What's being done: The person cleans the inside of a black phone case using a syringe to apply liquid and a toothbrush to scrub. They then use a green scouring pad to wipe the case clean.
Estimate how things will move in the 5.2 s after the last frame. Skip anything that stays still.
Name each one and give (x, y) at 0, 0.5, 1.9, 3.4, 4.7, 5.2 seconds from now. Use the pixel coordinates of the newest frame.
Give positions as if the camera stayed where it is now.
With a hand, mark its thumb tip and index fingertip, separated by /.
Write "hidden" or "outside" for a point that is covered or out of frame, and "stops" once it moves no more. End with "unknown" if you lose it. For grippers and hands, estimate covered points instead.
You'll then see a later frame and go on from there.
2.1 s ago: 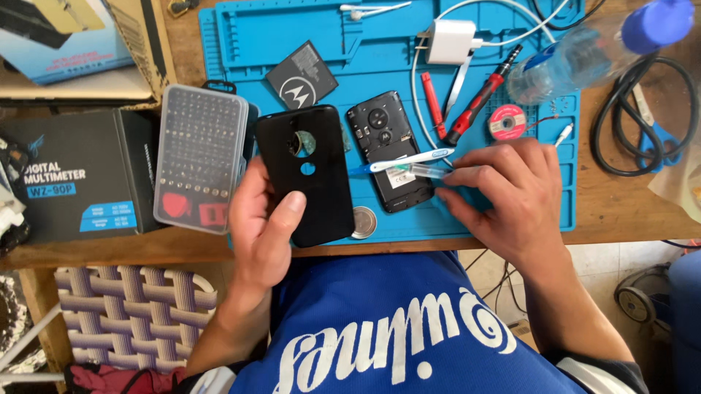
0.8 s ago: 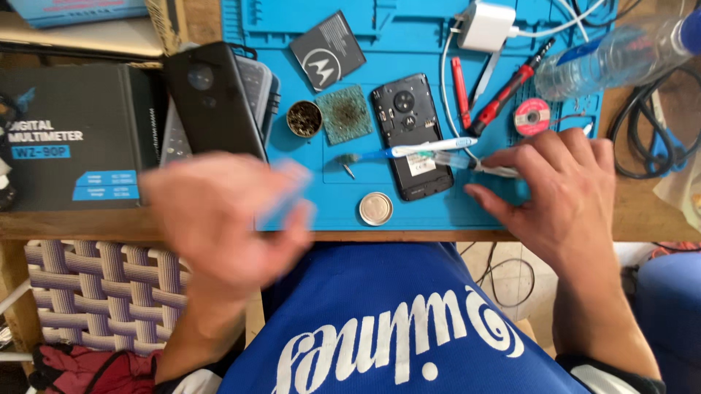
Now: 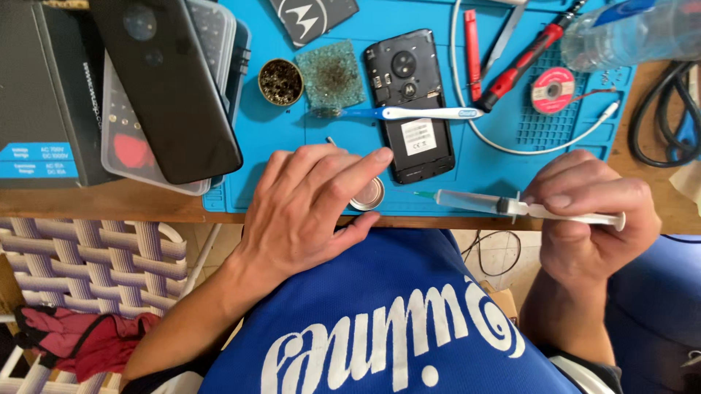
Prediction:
clear plastic syringe: (513, 207) (470, 194) (451, 194) (419, 159) (419, 165) (419, 167)
small round metal lid: (367, 194) (364, 190) (339, 173) (332, 148) (322, 156) (322, 158)
left hand: (376, 209)/(380, 160) (373, 200)/(377, 153) (345, 176)/(331, 144) (363, 162)/(349, 146) (377, 159)/(359, 162) (376, 160)/(358, 162)
right hand: (570, 234)/(564, 210) (539, 207)/(514, 191) (509, 216)/(489, 198) (473, 163)/(457, 157) (488, 173)/(456, 164) (492, 175)/(460, 166)

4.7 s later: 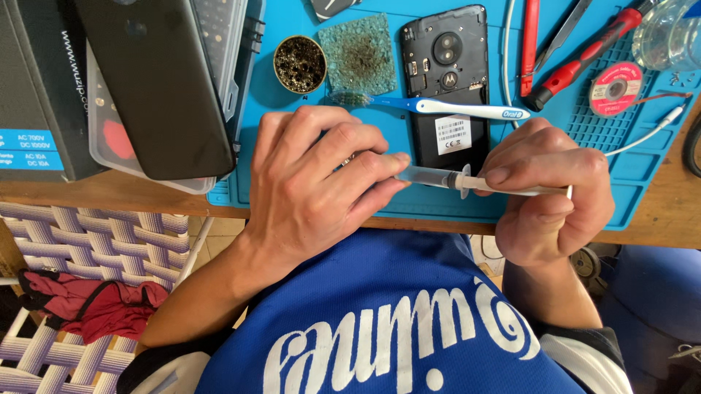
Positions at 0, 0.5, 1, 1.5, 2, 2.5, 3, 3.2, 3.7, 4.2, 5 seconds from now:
clear plastic syringe: (464, 182) (464, 183) (463, 183) (463, 185) (464, 185) (551, 168) (550, 167) (532, 155) (514, 153) hidden hidden
small round metal lid: (348, 160) (349, 162) hidden hidden hidden (363, 150) (391, 176) (390, 180) (372, 184) (372, 187) (380, 180)
green scouring pad: (357, 56) (357, 56) (357, 56) (357, 56) (357, 56) (357, 56) (357, 56) (357, 56) (357, 56) (359, 64) (418, 103)
left hand: (412, 168)/(392, 171) (412, 169)/(390, 170) (412, 169)/(390, 173) (412, 171)/(390, 172) (408, 171)/(389, 173) (364, 171)/(369, 116) (391, 163)/(394, 191) (371, 171)/(389, 182) (382, 207)/(372, 172) (374, 221)/(347, 196) (376, 218)/(361, 184)
right hand: (558, 207)/(508, 182) (563, 209)/(512, 184) (561, 212)/(511, 187) (564, 213)/(512, 188) (564, 214)/(508, 187) outside/(629, 175) outside/(647, 186) (676, 221)/(619, 180) (479, 174)/(483, 160) (364, 81)/(383, 41) (439, 126)/(456, 115)

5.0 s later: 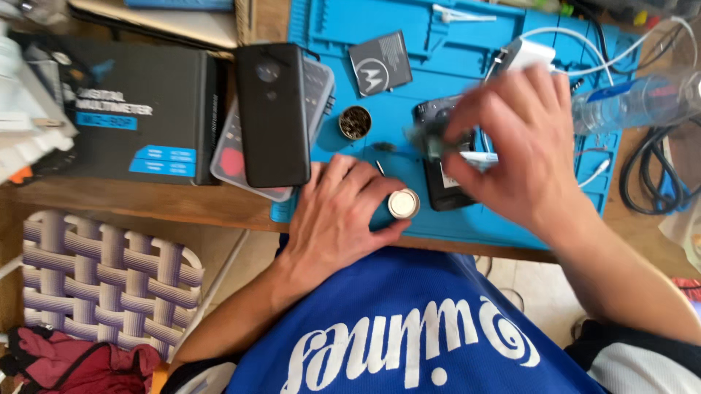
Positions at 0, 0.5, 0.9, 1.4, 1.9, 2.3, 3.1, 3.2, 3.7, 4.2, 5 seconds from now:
black phone case: (273, 115) (273, 115) (273, 115) (273, 115) (273, 115) (264, 114) (394, 138) (403, 147) (398, 172) (377, 151) (401, 155)
green scouring pad: (434, 140) (397, 210) (393, 210) (413, 208) (431, 190) (427, 163) (448, 173) (453, 173) (452, 198) (433, 216) (418, 220)
left hand: (407, 219)/(397, 193) (405, 222)/(395, 193) (404, 221)/(396, 191) (410, 221)/(398, 190) (345, 193)/(314, 164) (297, 184)/(306, 174) (438, 236)/(444, 241) (448, 244)/(463, 248) (330, 164)/(440, 127) (327, 133)/(420, 124) (355, 134)/(449, 133)
right hand: (451, 146)/(462, 136) (407, 218)/(395, 209) (408, 220)/(403, 214) (430, 210)/(411, 207) (449, 196)/(453, 201) (414, 191)/(432, 165) (457, 187)/(433, 176) (454, 189)/(443, 184) (440, 205)/(431, 197) (442, 234)/(463, 192) (440, 309)/(418, 233)

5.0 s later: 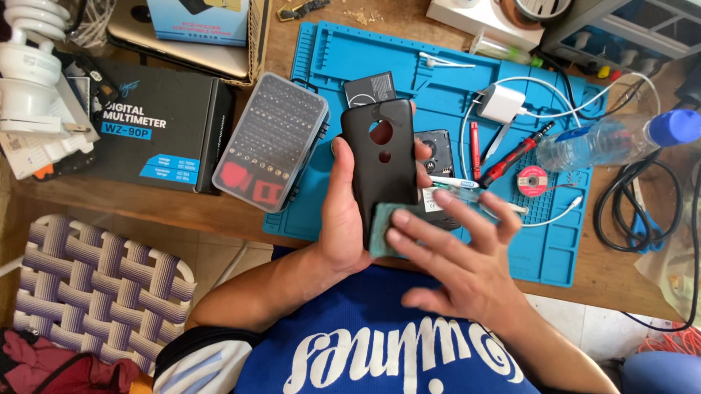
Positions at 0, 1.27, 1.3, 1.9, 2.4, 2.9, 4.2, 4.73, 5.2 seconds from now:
black phone case: (382, 173) (390, 173) (383, 167) (388, 166) (404, 207) (400, 191) (420, 210) (403, 186) (406, 192)
green scouring pad: (393, 230) (398, 196) (395, 205) (386, 224) (390, 155) (406, 161) (437, 168) (389, 191) (394, 177)
left hand: (338, 147)/(419, 152) (345, 155)/(414, 122) (339, 152)/(409, 119) (326, 156)/(413, 119) (379, 227)/(411, 154) (366, 188)/(406, 157) (396, 207)/(441, 223) (360, 197)/(424, 154) (373, 195)/(422, 160)
right hand: (405, 309)/(390, 239) (394, 286)/(396, 202) (394, 292)/(397, 208) (398, 274)/(382, 235) (411, 244)/(390, 163) (405, 257)/(408, 164) (463, 193)/(450, 174) (396, 287)/(385, 212) (391, 282)/(399, 192)

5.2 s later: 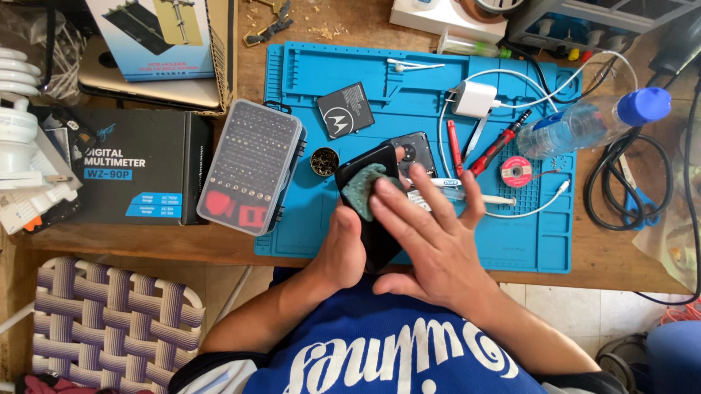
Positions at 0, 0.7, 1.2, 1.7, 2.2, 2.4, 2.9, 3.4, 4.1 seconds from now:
black phone case: (372, 208) (361, 213) (372, 223) (389, 228) (397, 237) (403, 234) (410, 243) (407, 235) (393, 226)
green scouring pad: (366, 190) (360, 172) (347, 166) (407, 186) (398, 203) (418, 201) (425, 207) (413, 183) (420, 178)
left hand: (344, 213)/(393, 170) (337, 232)/(387, 162) (358, 242)/(390, 175) (364, 244)/(423, 219) (382, 240)/(426, 243) (392, 230)/(431, 237) (407, 233)/(433, 233) (407, 224)/(413, 233) (382, 206)/(400, 201)
right hand: (374, 296)/(373, 205) (363, 316)/(351, 202) (376, 285)/(351, 191) (424, 186)/(419, 184) (412, 207)/(412, 192) (431, 205)/(428, 183) (429, 220)/(422, 209) (415, 180)/(426, 191) (429, 191)/(439, 183)

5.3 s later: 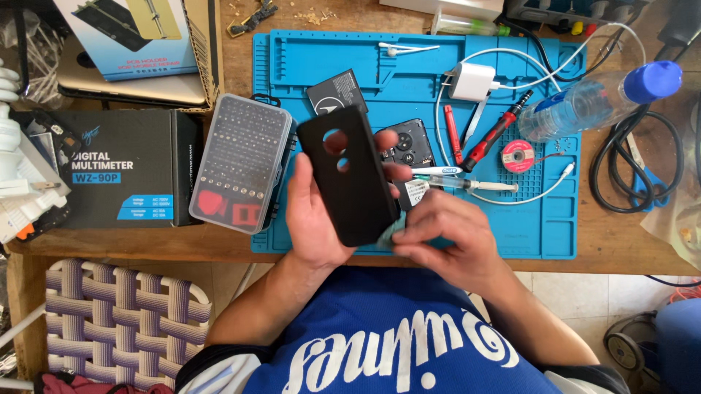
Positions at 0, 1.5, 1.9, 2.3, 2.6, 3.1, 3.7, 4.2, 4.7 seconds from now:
black phone case: (347, 176) (368, 171) (354, 175) (376, 182) (405, 178) (436, 192) (420, 212) (409, 210) (393, 203)
green scouring pad: (391, 232) (430, 209) (418, 201) (407, 187) (444, 189) (470, 172) (431, 166) (434, 185) (435, 184)
left hand: (302, 161)/(353, 141) (321, 174)/(350, 115) (337, 213)/(321, 129) (384, 227)/(349, 151) (382, 193)/(384, 159) (400, 201)/(412, 172) (403, 199)/(421, 173) (377, 212)/(394, 180) (353, 212)/(364, 173)
right hand: (396, 256)/(397, 244) (424, 236)/(433, 223) (410, 228)/(421, 215) (408, 223)/(416, 201) (451, 194)/(453, 180) (486, 186)/(484, 173) (432, 193)/(430, 179) (453, 209)/(465, 197) (447, 210)/(465, 209)

